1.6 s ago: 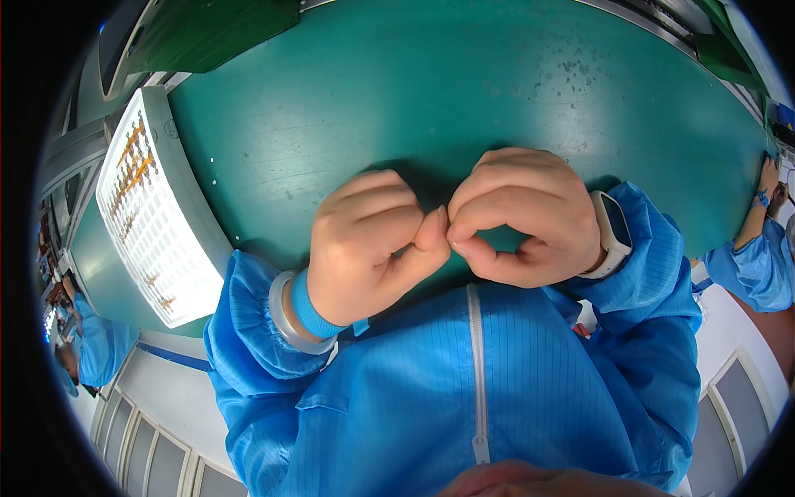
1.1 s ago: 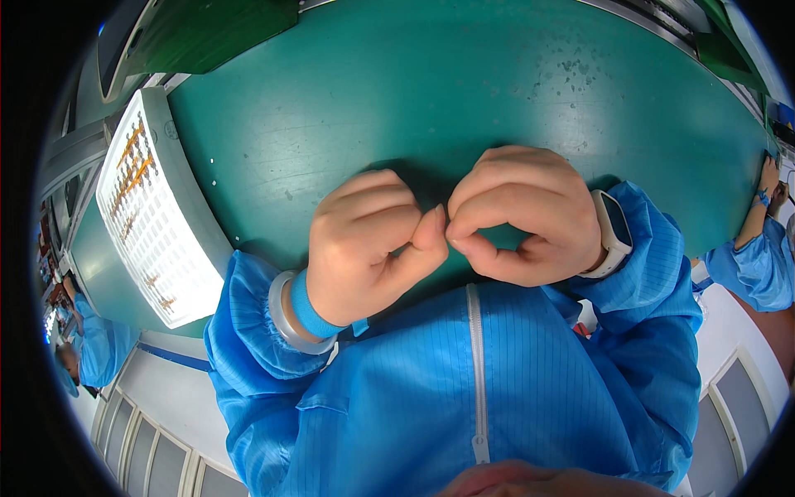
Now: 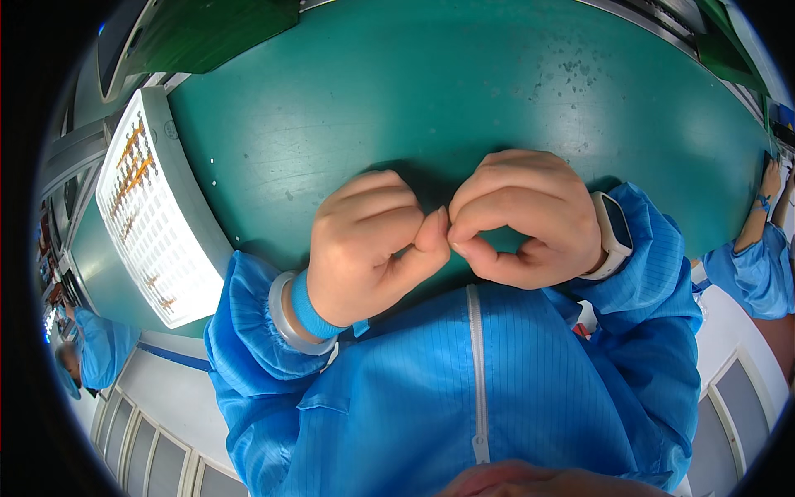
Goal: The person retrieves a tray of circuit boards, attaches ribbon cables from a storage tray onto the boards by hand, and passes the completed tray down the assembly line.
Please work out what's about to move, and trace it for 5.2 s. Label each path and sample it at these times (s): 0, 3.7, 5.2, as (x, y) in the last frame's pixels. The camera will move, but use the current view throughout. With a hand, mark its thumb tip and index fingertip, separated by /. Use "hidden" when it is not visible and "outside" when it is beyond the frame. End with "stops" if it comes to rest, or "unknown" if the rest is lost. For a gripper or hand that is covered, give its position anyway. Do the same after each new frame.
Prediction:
left hand: (444, 221)/(416, 240) (445, 220)/(416, 239) (446, 244)/(456, 229)
right hand: (460, 241)/(466, 239) (462, 239)/(457, 234) (464, 214)/(473, 207)

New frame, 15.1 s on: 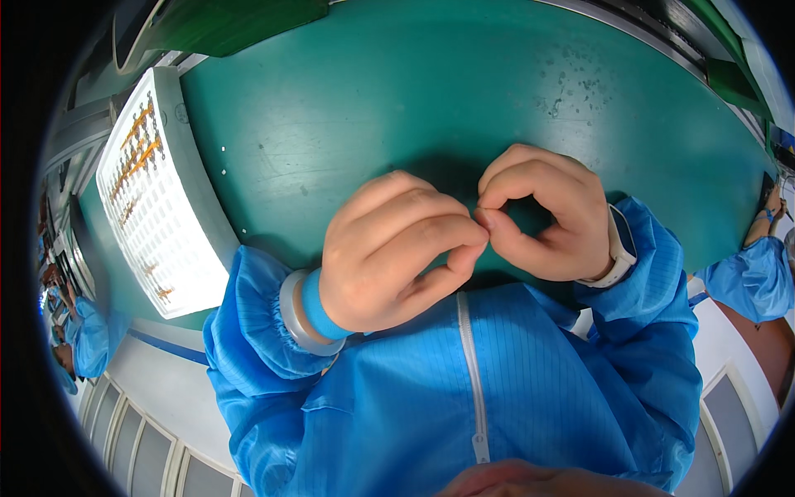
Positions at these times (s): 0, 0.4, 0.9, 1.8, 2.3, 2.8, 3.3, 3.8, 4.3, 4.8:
black foam tray of circuit boards: (78, 252) (78, 252) (78, 252) (87, 262) (83, 249) (124, 281) (129, 291) (140, 312) (248, 337) (521, 192)
left hand: (467, 243)/(473, 231) (465, 246)/(471, 234) (494, 251)/(456, 248) (114, 246)/(102, 264) (105, 263)/(99, 270) (177, 347)/(161, 347) (154, 333)/(157, 292) (189, 383)/(180, 365) (192, 398)/(176, 351) (319, 286)/(347, 244)
right hand: (484, 214)/(491, 210) (486, 215)/(489, 212) (499, 175)/(496, 170) (472, 147)/(437, 111) unknown

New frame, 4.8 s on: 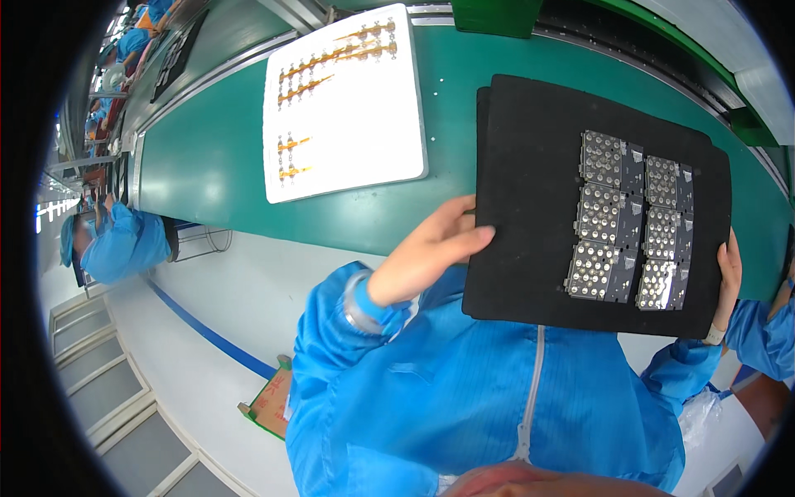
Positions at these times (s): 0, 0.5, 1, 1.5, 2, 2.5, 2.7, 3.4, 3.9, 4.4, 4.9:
black foam tray of circuit boards: (602, 209) (587, 214) (584, 206) (593, 196) stops
bunch of orange ribbon cables: (303, 91) (299, 109) (281, 109) (589, 260) (642, 282) (640, 294) (639, 282) (636, 289) (631, 268) stops
left hand: (482, 218)/(497, 207) (296, 118)/(289, 108) (289, 107)/(283, 101) (539, 256)/(544, 238) (588, 293)/(596, 272) (552, 293)/(575, 276) (555, 297)/(578, 274) (559, 292)/(579, 278) (549, 291)/(576, 261) (548, 291)/(576, 265) (549, 291)/(586, 264)
right hand: (722, 246)/(714, 218) (714, 240)/(714, 215) (711, 238)/(715, 212) (588, 287)/(596, 219) (611, 300)/(603, 297) (619, 310)/(620, 303) (624, 294)/(622, 294) (614, 305)/(611, 303) (612, 273)/(626, 286) (611, 274)/(617, 283) (612, 276)/(624, 285)

